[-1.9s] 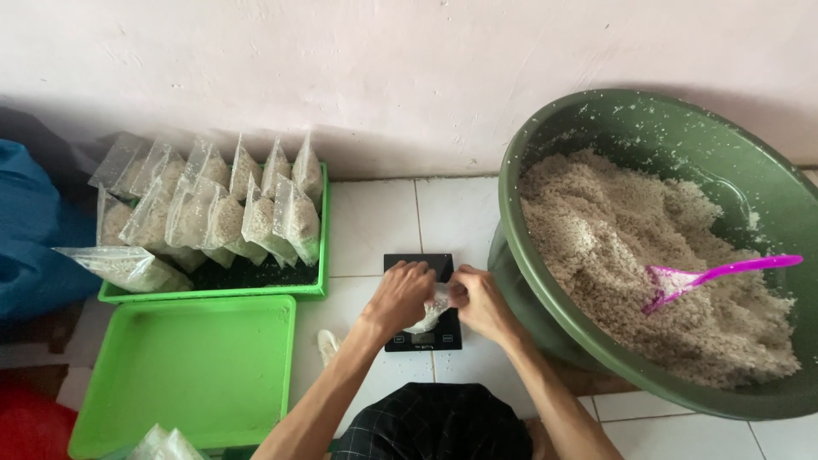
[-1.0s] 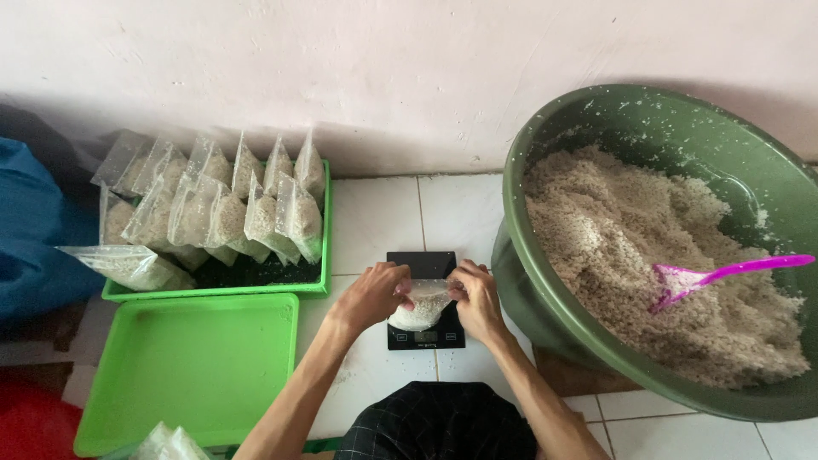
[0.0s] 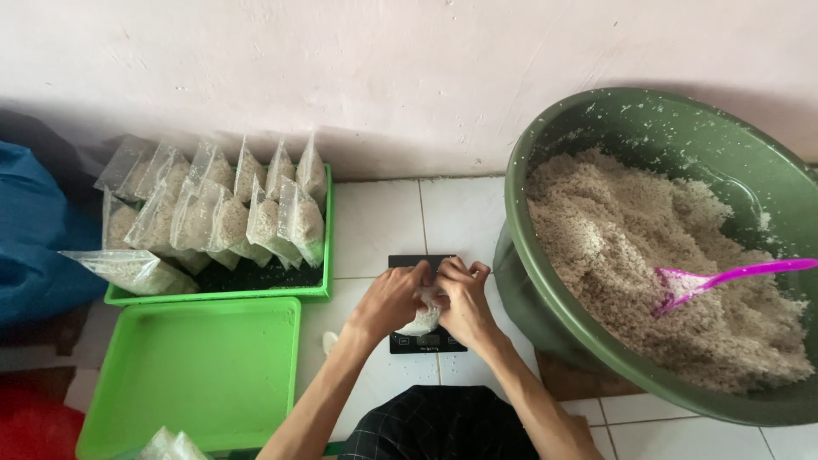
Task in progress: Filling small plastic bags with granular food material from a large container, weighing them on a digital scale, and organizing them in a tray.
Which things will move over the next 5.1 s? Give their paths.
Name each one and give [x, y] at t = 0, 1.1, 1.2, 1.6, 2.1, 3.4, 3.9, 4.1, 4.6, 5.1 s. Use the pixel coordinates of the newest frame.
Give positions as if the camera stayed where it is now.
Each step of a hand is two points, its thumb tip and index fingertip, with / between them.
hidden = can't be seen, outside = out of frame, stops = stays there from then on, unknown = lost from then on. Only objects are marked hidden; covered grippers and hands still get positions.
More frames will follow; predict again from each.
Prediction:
filled clear bag of grains: [422, 317] [420, 320] [421, 321] [421, 306] [402, 299] [402, 299] [410, 274] [410, 275] [425, 301] [409, 313]
left hand: [422, 306]/[423, 283] [426, 313]/[435, 265] [426, 314]/[435, 263] [407, 314]/[407, 258] [409, 346]/[388, 294] [376, 238]/[375, 204] [408, 250]/[377, 247] [404, 248]/[388, 254] [427, 296]/[416, 287] [392, 297]/[397, 291]
right hand: [430, 302]/[435, 299] [432, 304]/[434, 297] [430, 305]/[434, 292] [461, 291]/[475, 271] [467, 320]/[474, 306] [442, 336]/[440, 321] [438, 339]/[433, 331] [439, 339]/[434, 331] [419, 345]/[437, 317] [426, 340]/[438, 329]

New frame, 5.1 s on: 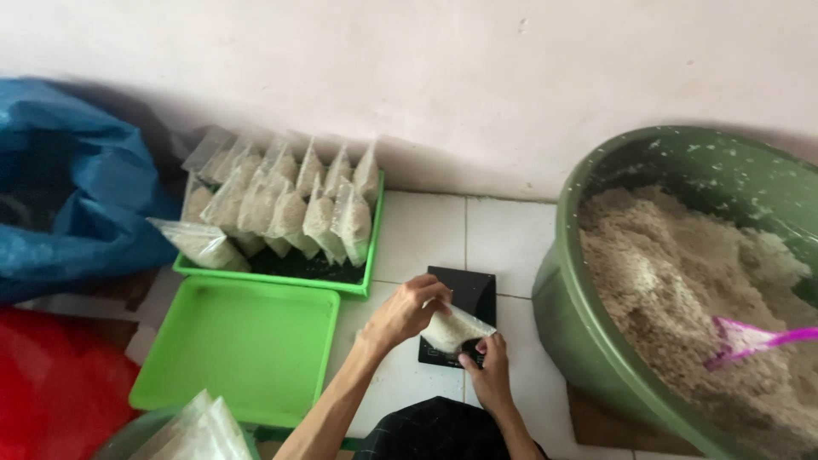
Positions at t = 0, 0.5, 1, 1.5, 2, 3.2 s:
filled clear bag of grains: [452, 328] [304, 252] [254, 251] [246, 248] [231, 248] [231, 248]
left hand: [441, 309]/[447, 304] [291, 222]/[301, 219] [235, 232]/[239, 229] [218, 244]/[219, 224] [187, 395]/[179, 372] outside
right hand: [463, 358]/[476, 350] [462, 364]/[462, 344] [460, 364]/[457, 347] [458, 366]/[455, 349] [449, 370]/[448, 355] [468, 362]/[468, 343]

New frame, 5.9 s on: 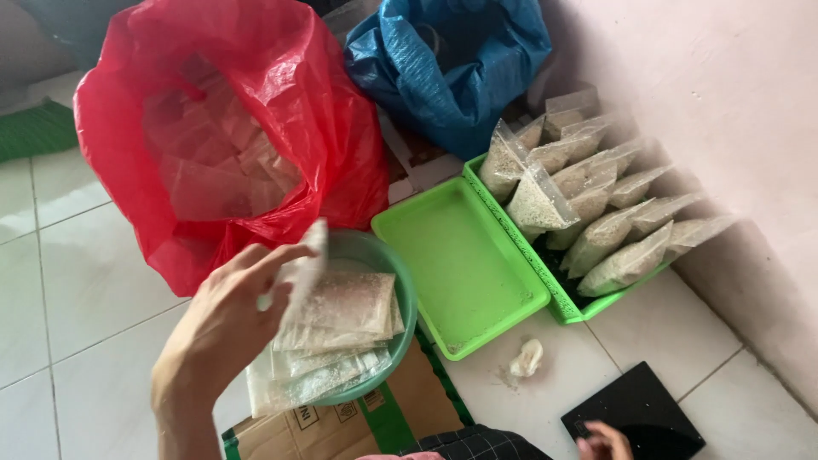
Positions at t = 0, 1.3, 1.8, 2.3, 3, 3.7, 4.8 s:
clear plastic zip bag: [304, 271] outside outside outside outside outside outside
left hand: [288, 288]/[311, 248] outside outside outside outside outside outside
right hand: [578, 440]/[590, 423] outside outside outside outside outside outside

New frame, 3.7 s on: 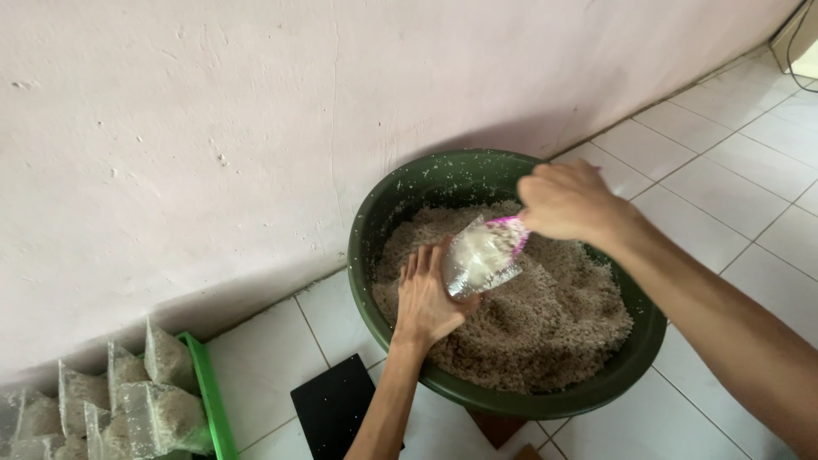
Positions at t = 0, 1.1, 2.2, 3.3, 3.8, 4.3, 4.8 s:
clear plastic zip bag: [478, 259] [475, 259] [475, 262] [458, 252] stops
pink plastic scoop: [507, 235] [558, 300] [503, 236] [571, 276] [541, 288] [533, 213] [488, 231]
right hand: [531, 212]/[547, 220] [567, 295]/[596, 304] [534, 226]/[541, 229] [598, 287]/[607, 286] [574, 277]/[590, 295] [569, 198]/[597, 215] [510, 205]/[520, 210]

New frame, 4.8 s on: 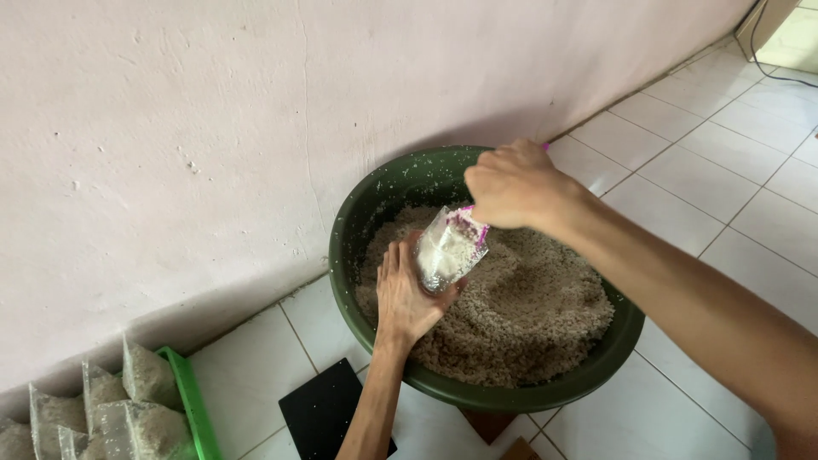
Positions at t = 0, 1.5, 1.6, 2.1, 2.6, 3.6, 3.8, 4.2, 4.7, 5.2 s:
pink plastic scoop: [470, 225] [530, 284] [538, 258] [490, 211] [478, 213] [567, 333] [562, 341] [511, 270] [559, 225] [528, 262]
right hand: [491, 198]/[501, 203] [570, 273]/[574, 281] [576, 246]/[578, 254] [531, 186]/[547, 198] [523, 213]/[531, 207] [611, 347]/[622, 347] [586, 329]/[599, 334] [549, 284]/[559, 284] [583, 235]/[589, 236] [551, 266]/[570, 272]

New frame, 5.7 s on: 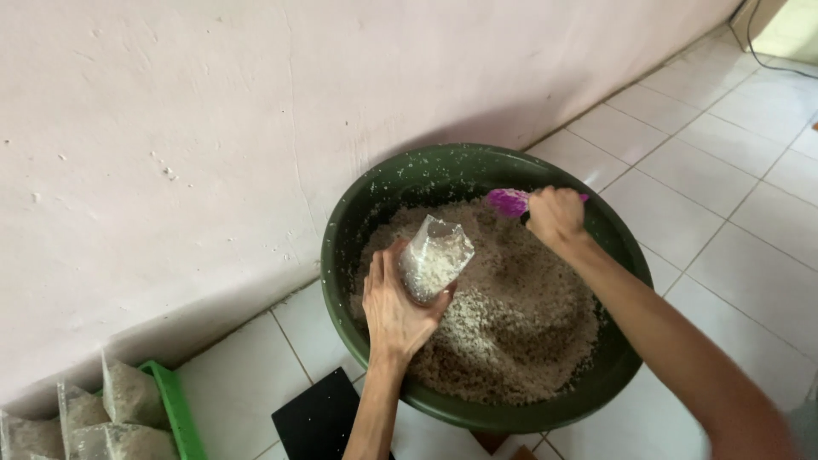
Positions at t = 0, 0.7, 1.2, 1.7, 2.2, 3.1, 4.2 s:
pink plastic scoop: [510, 202] [493, 233] [493, 240] [520, 209] [514, 236] [514, 246] [541, 307]
right hand: [536, 222]/[545, 214] [514, 241]/[527, 241] [516, 238]/[540, 252] [552, 221]/[556, 212] [533, 245]/[543, 245] [573, 257]/[575, 254] [570, 287]/[577, 294]

